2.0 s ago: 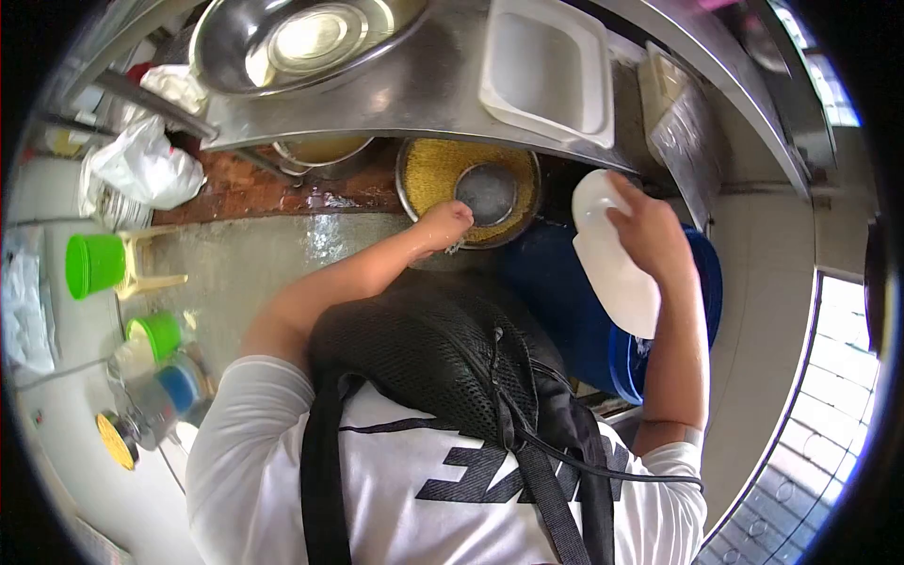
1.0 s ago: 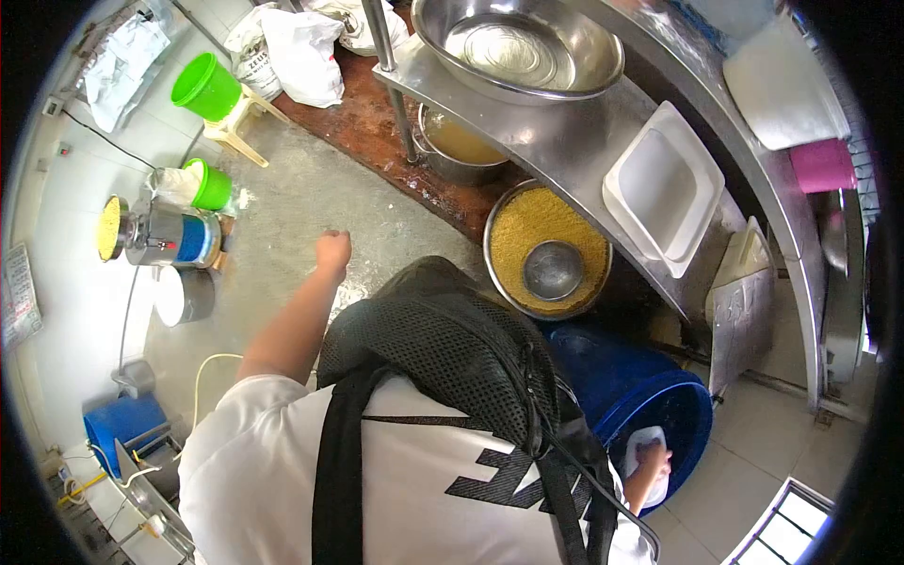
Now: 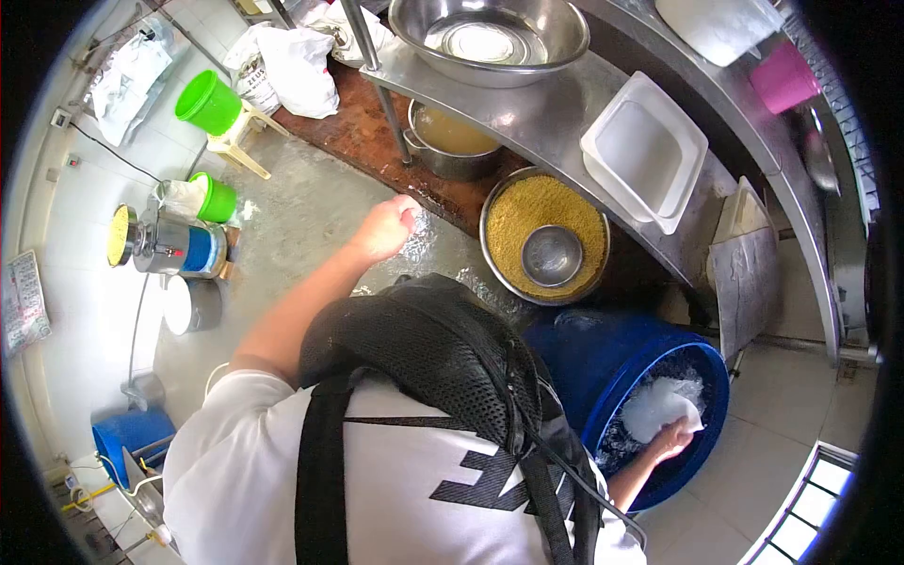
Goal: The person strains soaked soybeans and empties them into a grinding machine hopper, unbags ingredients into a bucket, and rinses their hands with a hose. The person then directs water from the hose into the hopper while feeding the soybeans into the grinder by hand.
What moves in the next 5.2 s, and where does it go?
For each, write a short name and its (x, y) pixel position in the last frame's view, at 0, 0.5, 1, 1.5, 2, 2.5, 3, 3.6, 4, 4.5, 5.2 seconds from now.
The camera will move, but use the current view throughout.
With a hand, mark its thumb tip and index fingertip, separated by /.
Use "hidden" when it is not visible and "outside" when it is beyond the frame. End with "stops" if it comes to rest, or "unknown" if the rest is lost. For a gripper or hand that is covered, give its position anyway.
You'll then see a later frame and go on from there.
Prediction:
white plastic jug scoop: (661, 407) (588, 330) (417, 137) (689, 433) (671, 424) (657, 418) (660, 418) (480, 200) (483, 172) (486, 125) (566, 102)
left hand: (409, 213)/(416, 214) (372, 224)/(372, 222) (320, 215)/(322, 215) (342, 237)/(342, 238) (378, 227)/(374, 228) (398, 226)/(394, 224) (386, 219)/(384, 217) (316, 208)/(318, 213) (292, 221)/(297, 223) (286, 224)/(290, 227) (280, 228)/(283, 233)
right hand: (686, 415)/(680, 424) (610, 270)/(638, 245) (351, 125)/(358, 108) (707, 394)/(729, 387) (628, 416)/(637, 425) (657, 420)/(647, 431) (735, 423)/(759, 423) (485, 122)/(509, 122) (458, 98)/(480, 110) (437, 68)/(460, 67) (572, 100)/(623, 100)

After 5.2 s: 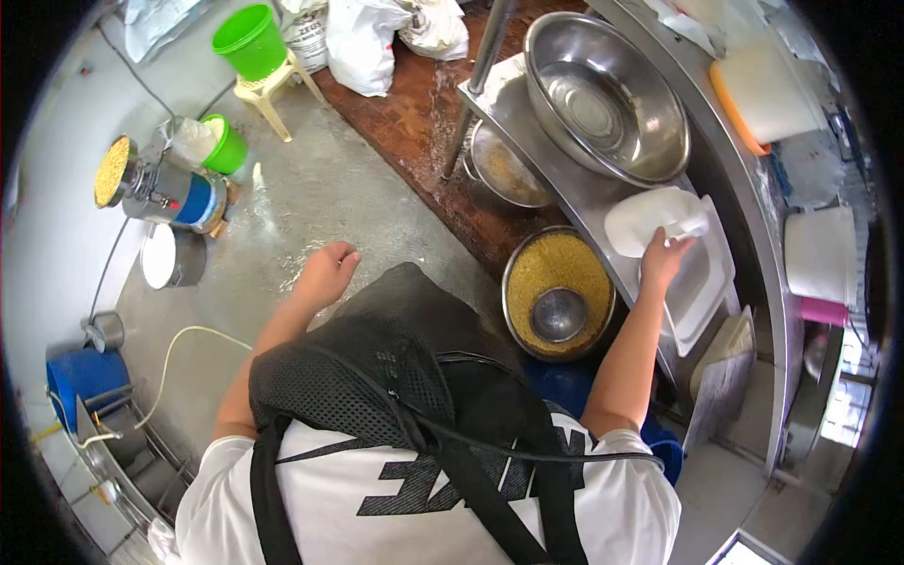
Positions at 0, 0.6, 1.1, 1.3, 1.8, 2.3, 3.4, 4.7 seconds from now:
white plastic jug scoop: (651, 220) (697, 209) stops
large white sack: (363, 45) (363, 45) (363, 45) (363, 45) (363, 45) (361, 39) (340, 48) (333, 29)
left hand: (356, 255)/(353, 257) (296, 221)/(288, 216) (239, 169)/(237, 175) (230, 152)/(227, 157) (235, 70)/(231, 78) (254, 23)/(254, 32) (306, 12)/(310, 19) (305, 27)/(306, 35)
right hand: (661, 227)/(695, 239) (459, 216)/(465, 200) (417, 128)/(428, 121) (411, 118)/(423, 116) (409, 68)/(419, 72) (356, 6)/outside (359, 2)/(367, 3) (363, 4)/outside

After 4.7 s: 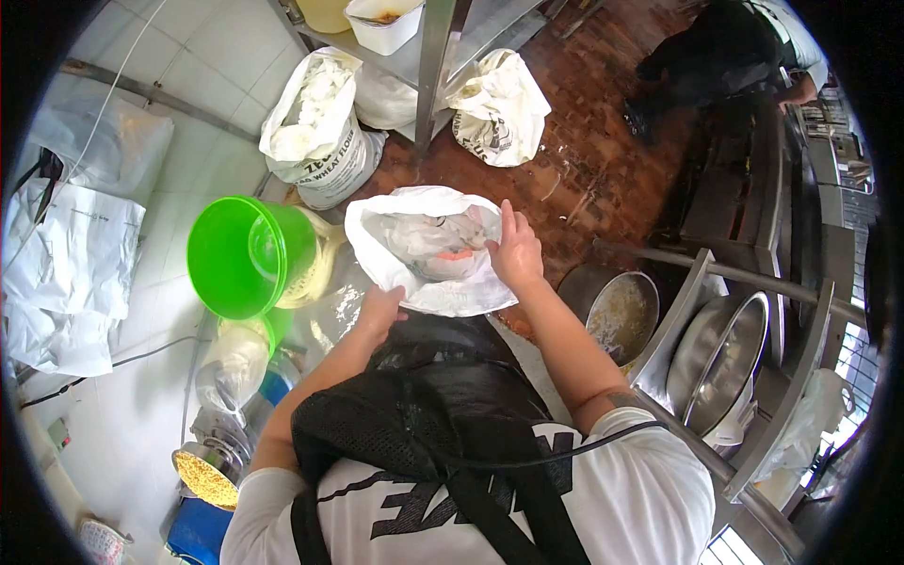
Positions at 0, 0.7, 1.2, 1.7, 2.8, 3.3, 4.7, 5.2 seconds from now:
large white sack: (431, 251) (416, 268) (454, 278) (531, 249) (601, 85) (625, 144) stops
white sack with orange stripe: (438, 247) (465, 288) (486, 278) (315, 247) (326, 476) (327, 528) (336, 513) (363, 487)
left hand: (403, 288)/(400, 284) (445, 297)/(450, 276) (471, 265)/(474, 262) (165, 281)/(165, 230) (292, 512)/(274, 492) outside/(288, 557) (363, 530)/(350, 531) (351, 526)/(346, 516)
right hand: (492, 242)/(508, 204) (474, 249)/(469, 239) (531, 257)/(532, 247) (606, 266)/(603, 262) (544, 114)/(541, 110) (360, 425)/(323, 372) (341, 519)/(332, 501) (335, 463)/(329, 445)

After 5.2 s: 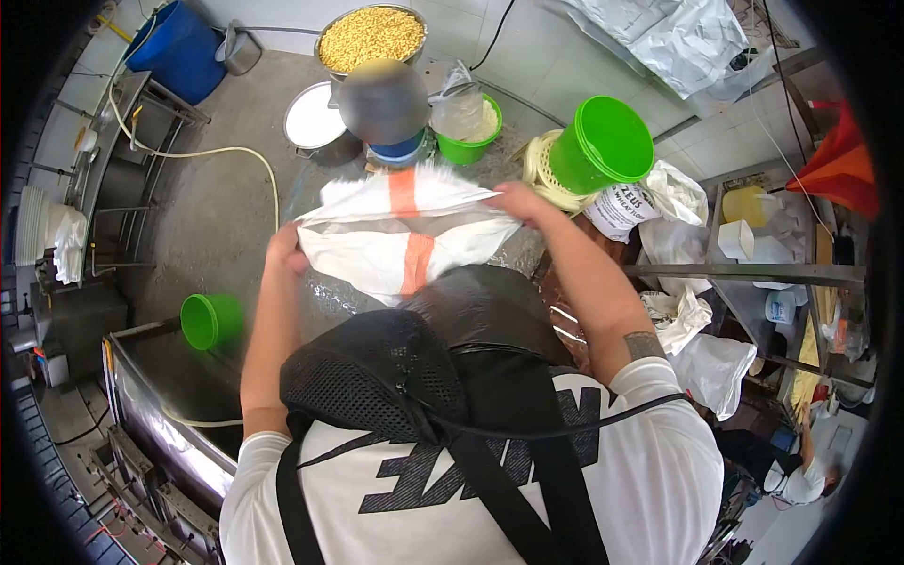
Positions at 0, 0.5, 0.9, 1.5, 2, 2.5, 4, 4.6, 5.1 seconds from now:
white sack with orange stripe: (404, 233) (447, 217) (415, 246) (413, 219) (397, 222) (402, 221) (382, 223) (381, 219) (376, 211)
green plastic bucket: (469, 130) (469, 130) (469, 130) (469, 130) (469, 130) (469, 130) (461, 152) (436, 202) (426, 194)
left hand: (308, 218)/(320, 212) (412, 217)/(426, 229) (337, 194)/(325, 194) (320, 229)/(332, 213) (349, 227)/(363, 230) (371, 222)/(387, 227) (391, 217)/(386, 223) (413, 193)/(408, 197) (426, 210)/(423, 202)
right hand: (486, 200)/(492, 196) (472, 196)/(466, 141) (433, 203)/(439, 195) (497, 152)/(479, 165) (452, 174)/(422, 189) (462, 200)/(476, 199) (478, 168)/(480, 164) (471, 218)/(473, 212) (423, 213)/(426, 186)

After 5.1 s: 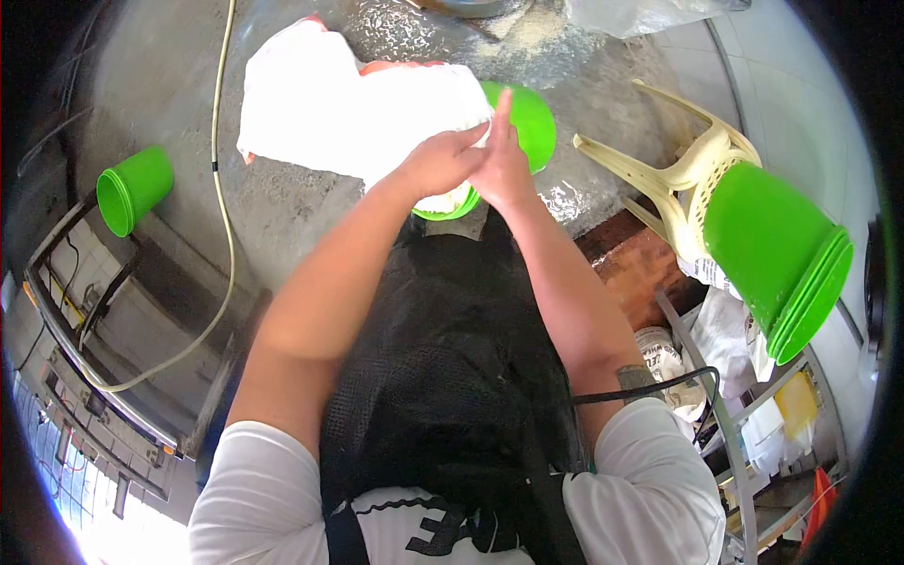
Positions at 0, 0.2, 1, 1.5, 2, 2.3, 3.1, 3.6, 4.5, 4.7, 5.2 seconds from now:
white sack with orange stripe: (360, 110) (368, 102) (329, 102) (373, 127) (310, 153) (291, 137) (321, 137) (329, 215) (370, 172) (371, 171) (347, 235)
green plastic bucket: (501, 141) (503, 132) (434, 117) (506, 262) (446, 325) (396, 278) (416, 272) (542, 206) (618, 29) stops
left hand: (480, 155)/(479, 123) (435, 182)/(427, 158) (397, 145)/(395, 149) (347, 240)/(356, 254) (259, 300)/(289, 302) (219, 233)/(250, 252) (260, 273)/(286, 268) (400, 202)/(448, 183) (316, 209)/(352, 212) (350, 211)/(368, 211) (220, 394)/(227, 367)
right hand: (468, 153)/(505, 98) (468, 127)/(471, 86) (469, 118)/(472, 127) (568, 262)/(556, 268) (577, 241)/(519, 249) (494, 194)/(426, 198) (456, 185)/(418, 207) (706, 199)/(659, 169) (503, 47)/(514, 64) (355, 169)/(383, 177) (401, 241)/(367, 244)

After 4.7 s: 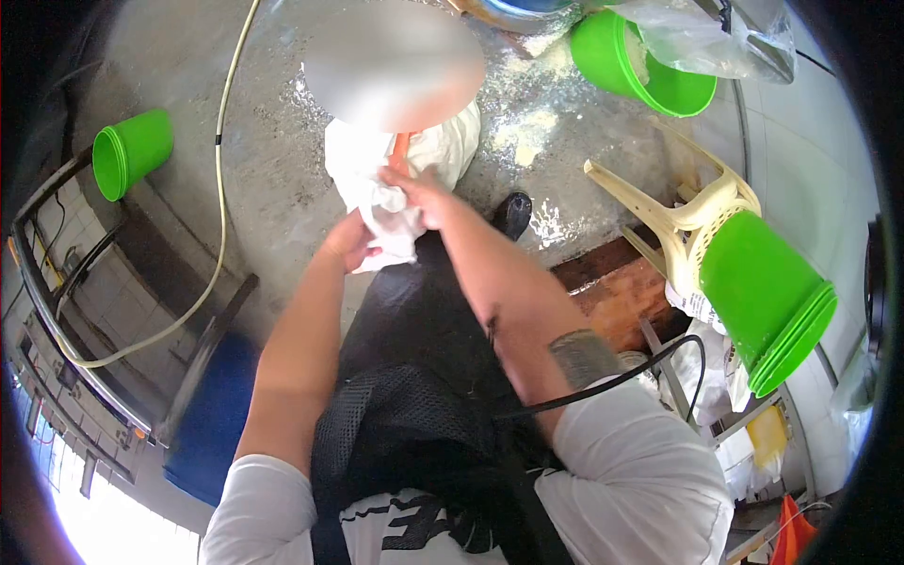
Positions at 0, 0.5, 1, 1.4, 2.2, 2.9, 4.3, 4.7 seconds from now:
white sack with orange stripe: (398, 169) (403, 190) (524, 300) (671, 368) (639, 362) stops
long pale yellow hose: (219, 140) (219, 140) (219, 140) (219, 140) (219, 140) (219, 140) (219, 140) (188, 379)
left hand: (373, 206)/(391, 209) (242, 387)/(249, 357) (230, 423)/(242, 399) (607, 554)/(581, 493) outside (253, 493)/(228, 458) (255, 491)/(265, 480) (226, 501)/(234, 490)
right hand: (385, 165)/(406, 176) (452, 247)/(414, 245) (629, 437)/(619, 423) (685, 503)/(684, 471) (663, 414)/(661, 406) (640, 389)/(639, 385) (69, 347)/(62, 326) (90, 389)/(84, 364)

